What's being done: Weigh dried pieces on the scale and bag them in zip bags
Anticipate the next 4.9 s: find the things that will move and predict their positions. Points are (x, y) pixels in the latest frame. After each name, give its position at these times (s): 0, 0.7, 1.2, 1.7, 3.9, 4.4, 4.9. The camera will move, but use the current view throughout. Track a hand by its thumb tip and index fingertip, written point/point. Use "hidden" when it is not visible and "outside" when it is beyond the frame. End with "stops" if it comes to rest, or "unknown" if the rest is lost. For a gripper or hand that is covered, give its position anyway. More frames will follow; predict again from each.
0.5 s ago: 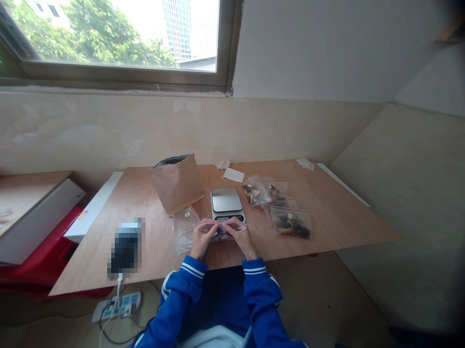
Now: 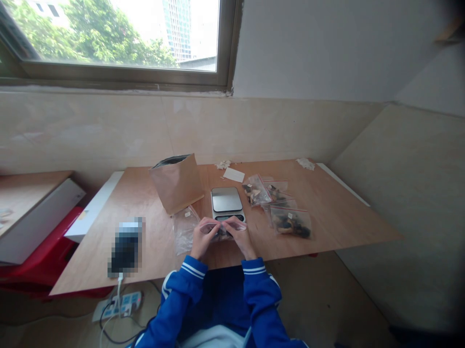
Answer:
clear zip bag filled with dried pieces: (221, 231) (219, 230) (220, 230) (263, 201) (263, 212) stops
brown paper pouch with red label: (178, 184) (178, 184) (178, 184) (178, 184) (192, 209) (192, 207) (193, 204)
left hand: (219, 225)/(220, 225) (211, 219)/(214, 222) (196, 213)/(216, 223) (189, 211)/(204, 219) (192, 232)/(198, 222) (192, 228)/(196, 218) (187, 221)/(189, 213)
right hand: (224, 224)/(223, 225) (228, 217)/(226, 220) (241, 214)/(229, 223) (286, 209)/(274, 207) unknown

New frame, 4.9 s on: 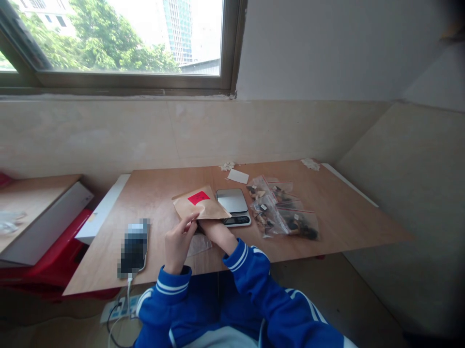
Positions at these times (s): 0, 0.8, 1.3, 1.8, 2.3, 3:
brown paper pouch with red label: (200, 206) (198, 200) (195, 194) stops
handful of dark dried pieces: hidden hidden (245, 193) (228, 199) (232, 199) (232, 199)
left hand: (194, 223)/(196, 214) (194, 211)/(197, 203) (189, 203)/(190, 196) (187, 203)/(187, 197) (186, 205)/(186, 198) (187, 207)/(187, 201)
right hand: (193, 213)/(189, 213) (204, 215)/(199, 215) (246, 189)/(243, 188) (230, 190)/(227, 192) (243, 191)/(238, 189) (218, 247)/(214, 243)

